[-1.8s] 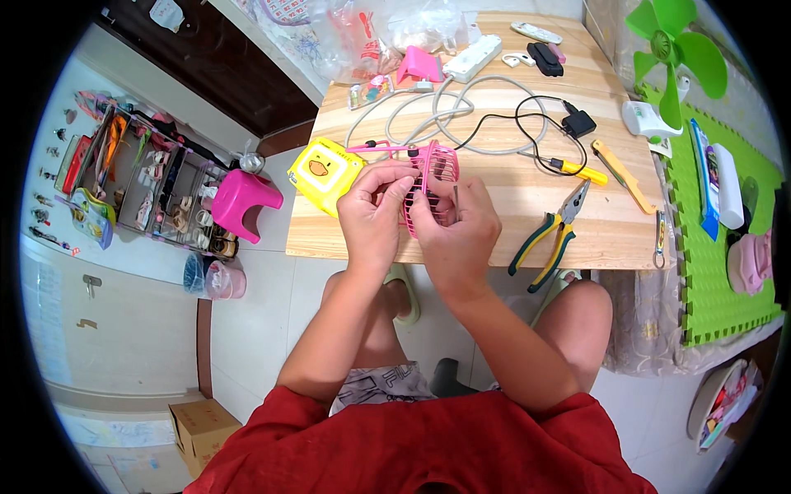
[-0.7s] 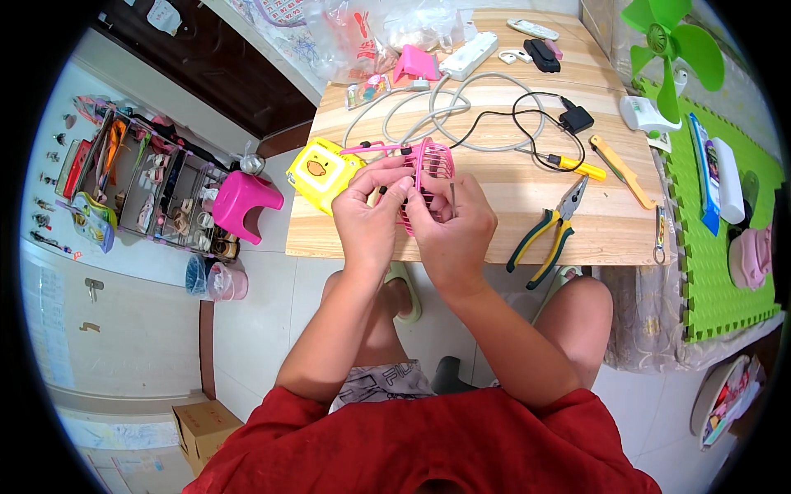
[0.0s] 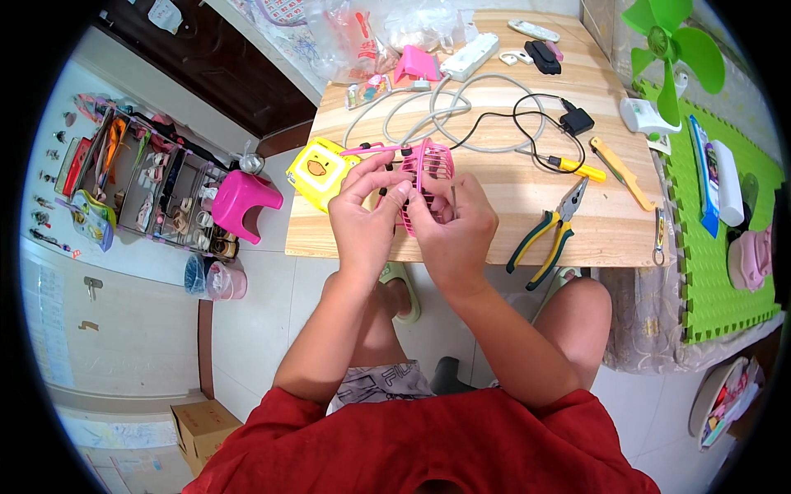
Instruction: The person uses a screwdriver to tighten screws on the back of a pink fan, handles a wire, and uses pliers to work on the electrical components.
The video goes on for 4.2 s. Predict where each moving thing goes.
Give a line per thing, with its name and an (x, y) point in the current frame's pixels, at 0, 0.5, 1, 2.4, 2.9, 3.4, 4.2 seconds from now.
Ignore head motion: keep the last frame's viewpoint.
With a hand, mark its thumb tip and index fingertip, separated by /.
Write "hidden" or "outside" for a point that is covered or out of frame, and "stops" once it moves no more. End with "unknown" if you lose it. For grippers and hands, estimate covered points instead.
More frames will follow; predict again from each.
screwdriver with clear purple handle: (454, 203) (477, 203) (484, 202) (463, 195) (474, 199) (467, 202) (474, 202)
right hand: (413, 189)/(421, 179) (420, 190)/(427, 176) (424, 194)/(431, 177) (451, 193)/(448, 184) (484, 205)/(485, 200) (473, 206)/(480, 203) (484, 201)/(492, 198)

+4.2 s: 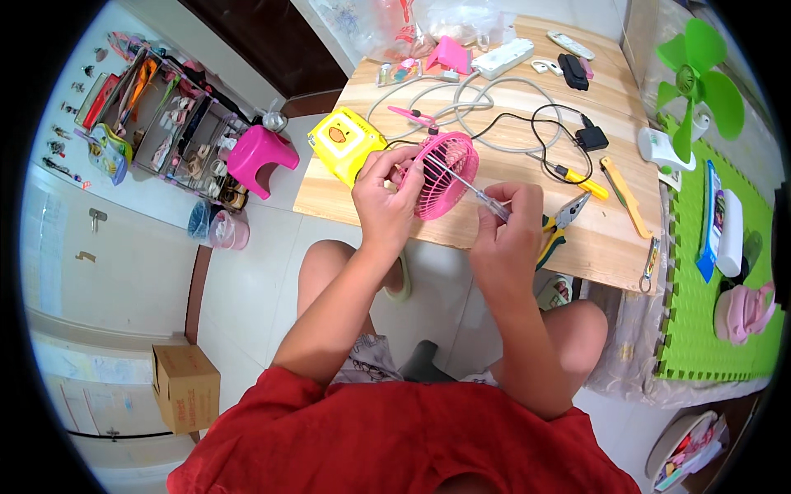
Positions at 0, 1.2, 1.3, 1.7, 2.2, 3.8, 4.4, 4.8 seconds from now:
right hand: (484, 192)/(493, 191) (488, 191)/(501, 191) (485, 195)/(498, 195) (482, 197)/(497, 198) (483, 195)/(499, 195) (489, 197)/(502, 205) (488, 198)/(503, 207) (491, 202)/(505, 211)

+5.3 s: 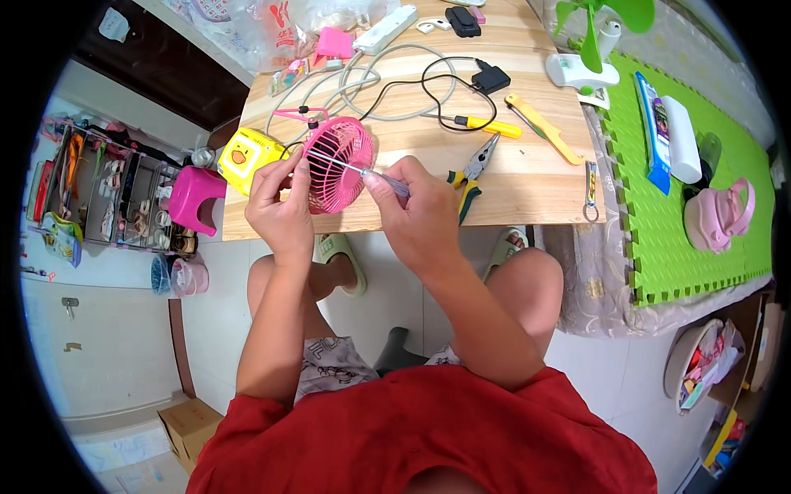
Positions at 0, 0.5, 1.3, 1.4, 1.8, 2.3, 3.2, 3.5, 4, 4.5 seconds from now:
pink mini fan: (334, 165) (335, 164) (348, 154) (347, 155) (345, 153) (342, 153) (341, 152) (340, 157) (340, 144) (340, 144)
screwdriver with clear purple handle: (365, 172) (384, 168) (486, 218) (471, 219) (433, 162) (544, 135) (586, 164) (569, 179) (420, 233) (438, 232)
green and yellow pliers: (467, 180) (467, 180) (469, 221) (454, 219) (426, 176) stops
left hand: (304, 159)/(299, 147) (306, 156)/(299, 144) (322, 148)/(315, 130) (320, 147)/(313, 129) (341, 171)/(315, 128) (337, 169)/(307, 130) (332, 174)/(293, 139) (320, 185)/(283, 152) (311, 252)/(312, 239) (390, 252)/(392, 244)
right hand: (370, 171)/(388, 183) (408, 186)/(415, 188) (473, 225)/(492, 235) (465, 227)/(485, 232) (434, 178)/(457, 180) (530, 151)/(540, 149) (551, 177)/(552, 169) (531, 192)/(531, 184) (380, 253)/(384, 227) (404, 244)/(413, 227)

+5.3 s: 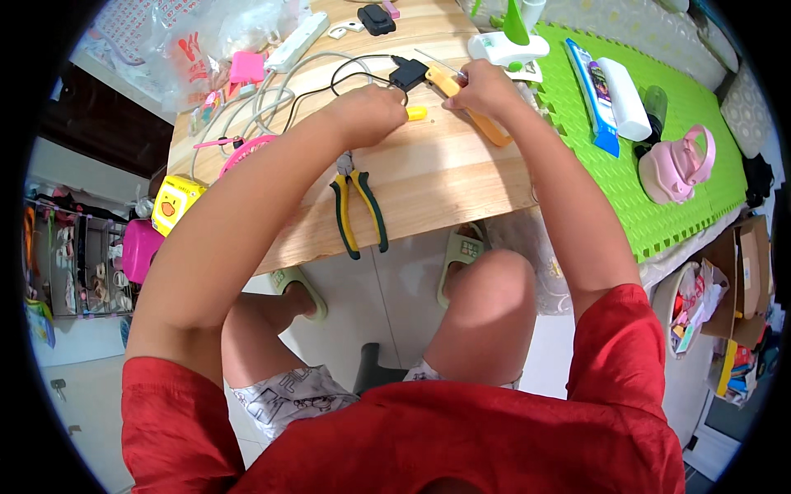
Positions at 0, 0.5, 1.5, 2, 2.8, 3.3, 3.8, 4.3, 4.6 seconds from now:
pink mini fan: (251, 153) (251, 153) (251, 153) (251, 153) (260, 189) (261, 207) (262, 214) (245, 185) (246, 185)
screwdriver with clear purple handle: (449, 69) (424, 82) (307, 195) (323, 187) (338, 185) (343, 170) (352, 167) (339, 128) (304, 133)
long yellow utility knife: (470, 106) (436, 79) (466, 106) stops
left hand: (382, 123)/(386, 122) (373, 109)/(377, 107) (266, 214)/(288, 202) (277, 212)/(294, 207) (270, 168)/(219, 183) (248, 173)/(220, 196) (245, 185)/(233, 195) (207, 183)/(217, 175) (225, 206)/(228, 197)
right hand: (448, 104)/(461, 85) (431, 111)/(438, 105) (298, 225)/(296, 217) (303, 219)/(300, 202) (321, 215)/(324, 212) (325, 199)/(329, 198) (318, 174)/(319, 176) (293, 150)/(288, 157) (269, 151)/(273, 156)

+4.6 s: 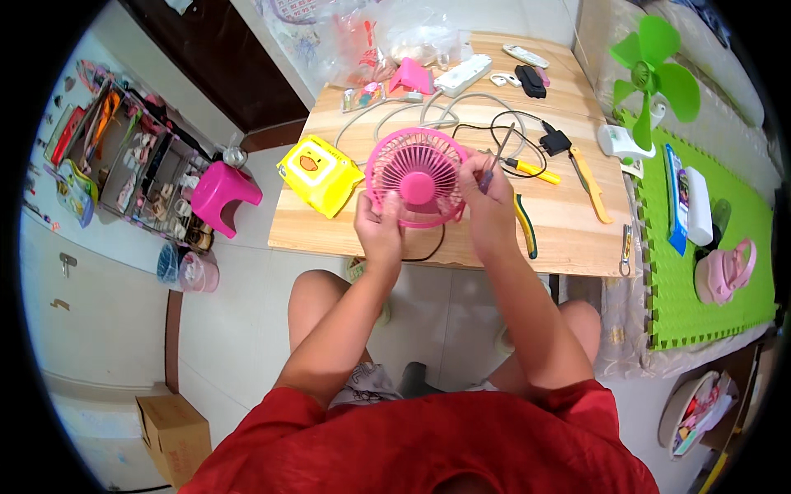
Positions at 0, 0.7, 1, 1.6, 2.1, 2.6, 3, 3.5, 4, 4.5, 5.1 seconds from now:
pink mini fan: (418, 178) (429, 184) (434, 187) (436, 185) (441, 185) (441, 183) (440, 182) (435, 185) (421, 190) (433, 197) (437, 199)
screwdriver with clear purple handle: (494, 161) (504, 156) (525, 165) (498, 145) (496, 147) (464, 140) (455, 148) (449, 157) (432, 165) (441, 164) (446, 159)
left hand: (387, 187)/(386, 180) (404, 157)/(398, 155) (419, 179)/(408, 182) (426, 177)/(412, 183) (430, 183)/(431, 162) (431, 175)/(429, 159) (430, 175)/(429, 158) (432, 179)/(428, 168) (377, 136)/(385, 128) (388, 153)/(396, 129) (428, 156)/(427, 135)
right hand: (462, 161)/(460, 166) (474, 153)/(476, 154) (484, 154)/(488, 158) (445, 169)/(451, 166) (446, 172)/(453, 165) (450, 170)/(451, 157) (447, 170)/(446, 156) (447, 174)/(449, 164) (440, 175)/(440, 158) (448, 173)/(443, 159) (452, 175)/(448, 163)

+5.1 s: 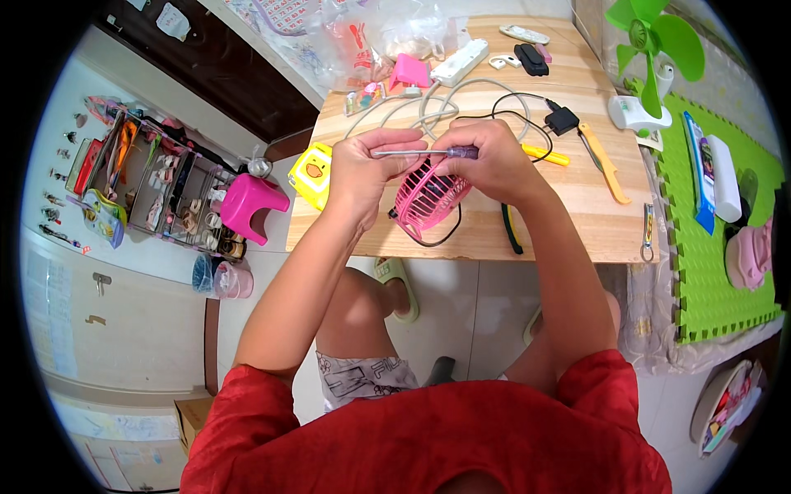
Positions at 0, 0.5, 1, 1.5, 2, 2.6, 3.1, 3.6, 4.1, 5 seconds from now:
pink mini fan: (429, 194) (429, 194) (430, 196) (430, 196) (432, 197) (434, 195) (435, 186) (432, 180) stops
screwdriver with clear purple handle: (433, 152) (433, 153) (431, 153) (430, 155) (430, 155) (434, 150) (450, 144) (474, 178) (467, 186) (463, 188)
left hand: (415, 152)/(414, 131) (414, 157)/(410, 130) (421, 159)/(413, 129) (424, 164)/(401, 117) (424, 177)/(394, 121) (429, 172)/(393, 117) (426, 166)/(388, 113) (409, 150)/(370, 114) stops
right hand: (441, 168)/(435, 156) (439, 168)/(436, 157) (437, 165)/(442, 152) (439, 166)/(445, 152) (438, 165)/(443, 152) (436, 166)/(444, 154) (449, 156)/(452, 146) (476, 184)/(482, 169) (466, 188)/(477, 183) (467, 192)/(477, 191)

